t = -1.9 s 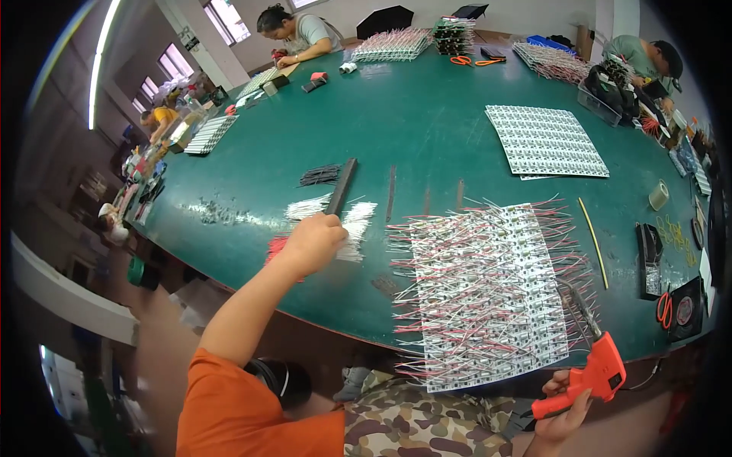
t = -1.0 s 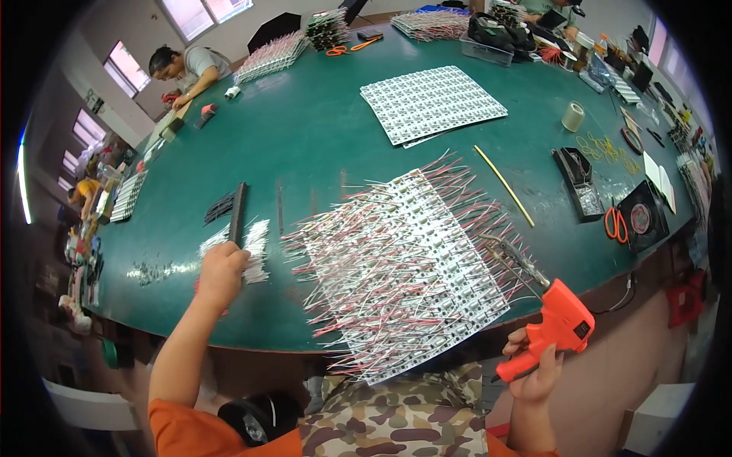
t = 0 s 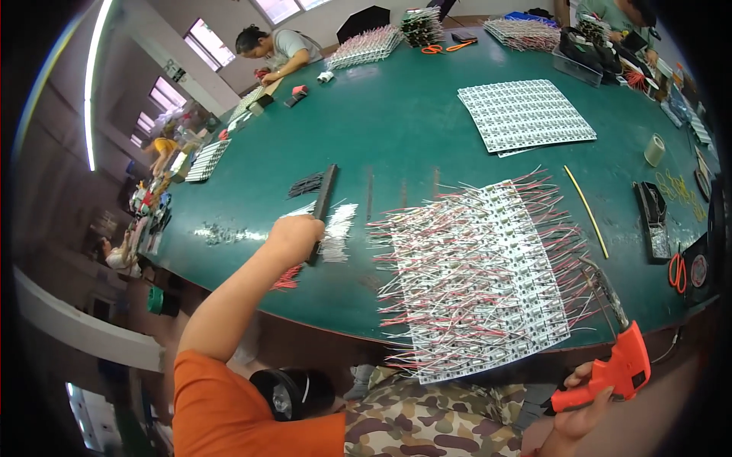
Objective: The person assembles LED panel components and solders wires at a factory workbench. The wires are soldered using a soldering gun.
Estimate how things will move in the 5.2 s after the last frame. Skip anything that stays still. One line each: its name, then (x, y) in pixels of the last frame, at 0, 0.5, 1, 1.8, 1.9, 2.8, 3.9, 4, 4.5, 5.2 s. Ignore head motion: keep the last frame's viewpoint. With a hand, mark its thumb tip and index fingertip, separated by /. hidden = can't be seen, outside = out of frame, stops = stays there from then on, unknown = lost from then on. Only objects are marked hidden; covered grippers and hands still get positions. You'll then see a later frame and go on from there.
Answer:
orange soldering gun: (623, 358) (623, 357) (624, 364) (615, 364) (618, 363) (588, 364) (558, 367) (557, 368) (556, 367) (562, 360)
left hand: (318, 236)/(317, 234) (339, 203)/(338, 202) (361, 186)/(361, 186) (433, 172)/(435, 170) (429, 177)/(430, 176) (496, 292)/(505, 283) (489, 298)/(504, 286) (489, 299)/(504, 287) (490, 295)/(498, 287) (492, 294)/(496, 287)
right hand: (612, 388)/(599, 361) (614, 389)/(600, 362) (615, 395)/(598, 369) (600, 397)/(589, 370) (601, 396)/(592, 369) (562, 404)/(579, 362) (534, 402)/(558, 368) (534, 402)/(557, 368) (534, 403)/(557, 368) (542, 397)/(555, 367)

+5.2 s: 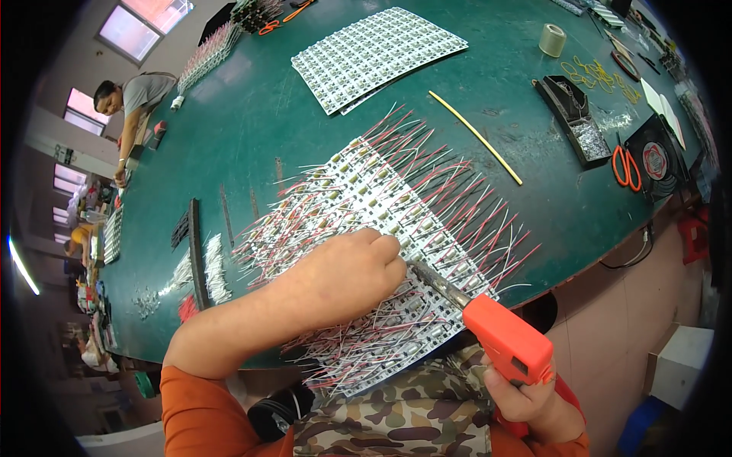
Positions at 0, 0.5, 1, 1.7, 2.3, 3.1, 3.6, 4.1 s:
orange soldering gun: (499, 329) (515, 324) (518, 328) (503, 341) (499, 341) (494, 341) (504, 341) (512, 347)
left hand: (379, 282)/(380, 273) (378, 280)/(380, 271) (379, 281)/(381, 272) (380, 284)/(385, 274) (382, 284)/(385, 275) (381, 285)/(388, 272) (381, 286)/(391, 271) (392, 291)/(394, 283)
right hand: (488, 377)/(491, 340) (500, 373)/(500, 340) (507, 374)/(506, 338) (486, 384)/(501, 340) unknown

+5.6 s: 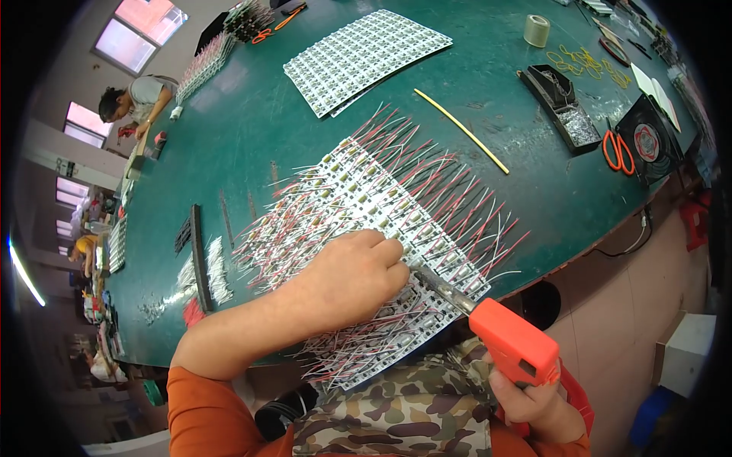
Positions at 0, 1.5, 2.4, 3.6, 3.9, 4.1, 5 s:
orange soldering gun: (504, 332) (499, 342) (497, 343) (517, 351) (510, 351) (509, 350) (503, 352)
left hand: (386, 284)/(385, 277) (387, 290)/(397, 276) (391, 289)/(388, 282) (392, 295)/(401, 284) stops
right hand: (492, 380)/(493, 349) (486, 385)/(500, 343) (486, 384)/(502, 342) (499, 391)/(515, 354) (495, 391)/(511, 352) stops

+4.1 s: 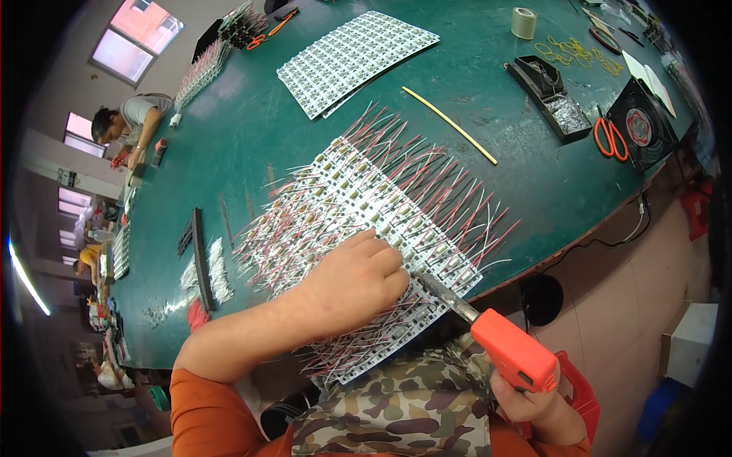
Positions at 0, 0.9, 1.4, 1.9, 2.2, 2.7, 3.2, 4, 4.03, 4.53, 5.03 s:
orange soldering gun: (506, 342) (499, 343) (499, 342) (512, 344) (513, 345) (511, 351) (503, 351) (498, 352) (501, 352) (515, 352) (518, 357)
left hand: (388, 292)/(398, 279) (388, 293)/(400, 277) (389, 293)/(399, 278) (388, 294)/(399, 279) (389, 293)/(397, 278) (388, 295)/(403, 280) (388, 296)/(403, 281) (390, 295)/(402, 280) (390, 295)/(402, 280) (390, 292)/(403, 277) (394, 302)/(412, 290)
right hand: (491, 383)/(506, 341) (487, 384)/(504, 341) (486, 387)/(502, 344) (495, 388)/(509, 347) (495, 389)/(510, 347) (493, 388)/(513, 349) (488, 388)/(507, 345) (487, 385)/(505, 346) (487, 385)/(505, 347) (497, 388)/(514, 349) (498, 392)/(520, 354)

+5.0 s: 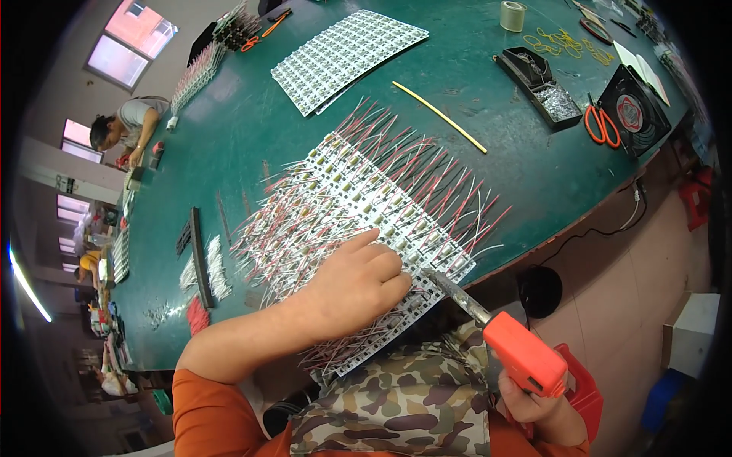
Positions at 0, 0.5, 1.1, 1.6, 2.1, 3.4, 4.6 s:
orange soldering gun: (516, 345) (508, 345) (503, 348) (508, 349) (501, 351) (514, 352) (504, 350)

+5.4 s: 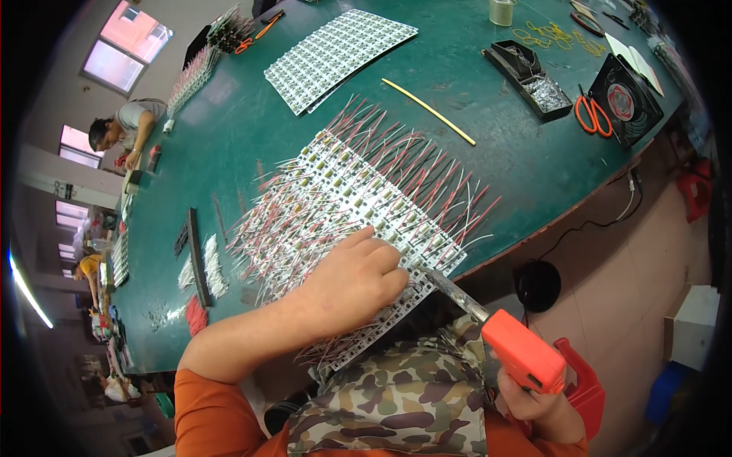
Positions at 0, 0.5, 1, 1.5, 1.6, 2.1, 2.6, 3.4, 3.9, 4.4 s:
orange soldering gun: (515, 343) (522, 345) (528, 345) (524, 344) (523, 346) (517, 356) (505, 355) (527, 354) (529, 349) (547, 316)
left hand: (386, 290)/(401, 277) (392, 287)/(409, 278) (399, 313)/(408, 301) (403, 313)/(416, 302) (404, 310)/(416, 301) (390, 293)/(411, 284) (391, 295)/(410, 281) (401, 297)/(405, 286) (396, 295)/(411, 282) (206, 267)/(205, 262)
right hand: (500, 379)/(516, 339) (503, 379)/(514, 346) (505, 380)/(514, 360) (503, 381)/(514, 352) (503, 382)/(515, 351) (499, 386)/(515, 355) (491, 386)/(511, 349) (505, 386)/(517, 358) (510, 388)/(513, 363) (521, 358)/(523, 327)

